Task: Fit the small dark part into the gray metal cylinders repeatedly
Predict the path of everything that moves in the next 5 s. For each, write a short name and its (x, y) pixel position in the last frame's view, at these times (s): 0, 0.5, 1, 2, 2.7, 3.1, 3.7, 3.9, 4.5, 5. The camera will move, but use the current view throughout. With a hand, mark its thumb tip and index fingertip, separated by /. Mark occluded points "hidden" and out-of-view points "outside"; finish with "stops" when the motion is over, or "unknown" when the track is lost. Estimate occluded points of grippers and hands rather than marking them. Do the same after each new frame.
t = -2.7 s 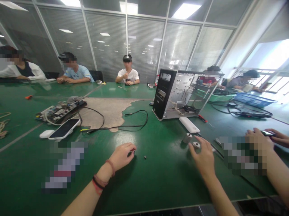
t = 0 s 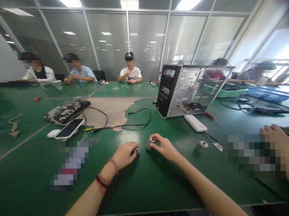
gray metal cylinder: (151, 142) (146, 150) (147, 151) (151, 149) (151, 148) (147, 151) (146, 153) (147, 152) stops
left hand: (135, 151)/(140, 150) (138, 152)/(142, 150) (138, 152)/(143, 151) (139, 152)/(142, 151) (139, 152)/(143, 151) (139, 153)/(143, 152) (140, 152)/(143, 152) (139, 152)/(143, 152) (139, 152)/(143, 152) (140, 156)/(145, 152)
right hand: (152, 145)/(150, 140) (148, 156)/(147, 144) (148, 155)/(146, 148) (152, 143)/(148, 147) (152, 142)/(149, 146) (149, 145)/(151, 144) (146, 155)/(147, 148) (147, 156)/(146, 149) (147, 158)/(146, 149) (149, 155)/(149, 146)

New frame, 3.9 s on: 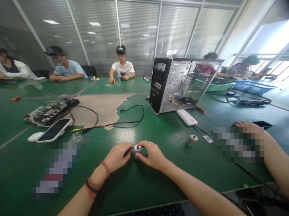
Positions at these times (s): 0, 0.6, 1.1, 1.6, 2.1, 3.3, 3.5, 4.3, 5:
gray metal cylinder: (137, 151) (137, 151) (137, 149) (135, 150) (136, 153) (134, 152) (134, 153) (134, 154) (146, 137)
left hand: (131, 152)/(135, 151) (130, 152)/(135, 151) (131, 156)/(136, 152) (134, 157)/(134, 152) (134, 158)/(137, 150) (133, 157)/(136, 151) (132, 158)/(136, 151) (124, 149)/(128, 148) (126, 149)/(130, 148)
right hand: (138, 155)/(137, 148) (138, 157)/(137, 148) (140, 154)/(140, 145) (136, 157)/(137, 144) (137, 157)/(136, 148) (141, 148)/(139, 147) (142, 151)/(140, 151) (139, 160)/(135, 150) (148, 141)/(149, 133)

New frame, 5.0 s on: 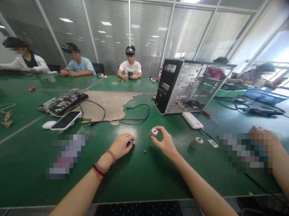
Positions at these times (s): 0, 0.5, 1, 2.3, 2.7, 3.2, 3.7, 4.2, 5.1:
gray metal cylinder: (153, 133) (189, 133) stops
gray metal cylinder: (197, 143) (197, 143) (197, 143) (197, 143) (197, 143) (181, 140) (141, 151) (147, 146) (149, 144)
left hand: (132, 143)/(135, 143) (132, 144)/(136, 144) (133, 144)/(136, 144) (134, 146)/(137, 146) (133, 146)/(137, 146) (133, 146)/(137, 147) (133, 145)/(137, 145) (138, 149)/(141, 147) (137, 148)/(141, 147)
right hand: (154, 137)/(155, 130) (188, 132)/(191, 131) (149, 149)/(147, 142) (190, 130)/(191, 129) (197, 143)/(199, 134) (181, 141)/(183, 134) (143, 147)/(144, 141) (148, 140)/(145, 142) (150, 138)/(147, 140)

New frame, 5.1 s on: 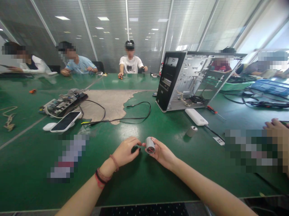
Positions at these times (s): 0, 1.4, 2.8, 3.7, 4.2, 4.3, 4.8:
gray metal cylinder: (150, 145) (144, 148) (143, 145) (146, 147) (143, 149) stops
left hand: (138, 149)/(142, 148) (144, 152)/(143, 143) (140, 142)/(140, 148) (137, 139)/(138, 143) (135, 145)/(139, 143) (135, 148)/(141, 144) (143, 153)/(145, 146)
right hand: (151, 138)/(149, 139) (144, 154)/(141, 142) (148, 140)/(148, 138) (147, 150)/(147, 142) (145, 152)/(143, 145) (146, 149)/(143, 144) (145, 147)/(143, 145)

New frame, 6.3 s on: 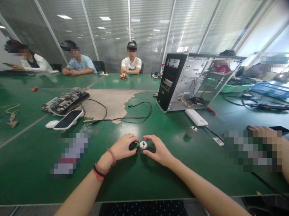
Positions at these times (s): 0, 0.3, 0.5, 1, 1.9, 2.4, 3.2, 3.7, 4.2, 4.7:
gray metal cylinder: (143, 146) (143, 146) (143, 147) (168, 132) (198, 141) stops
right hand: (145, 152)/(144, 139) (142, 152)/(143, 141) (143, 152)/(144, 143) (169, 137)/(172, 130) (186, 141)/(193, 132) (148, 153)/(148, 153) (197, 133)/(197, 129) (202, 139)/(201, 135) (202, 141)/(201, 137) (202, 141)/(201, 138)

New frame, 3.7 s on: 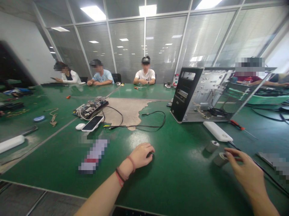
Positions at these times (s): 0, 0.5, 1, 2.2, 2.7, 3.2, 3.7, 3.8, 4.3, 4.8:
gray metal cylinder: (212, 146) (212, 146) (212, 146) (200, 140) (167, 151) (164, 154) (163, 156) (164, 155) (170, 150) (166, 150)
right hand: (226, 155)/(225, 151) (227, 157)/(225, 153) (227, 157)/(225, 154) (200, 138)/(200, 136) (165, 155)/(165, 146) (165, 161)/(162, 152) (163, 162)/(161, 153) (163, 160)/(163, 151) (169, 144)/(165, 148) (167, 146)/(163, 149)

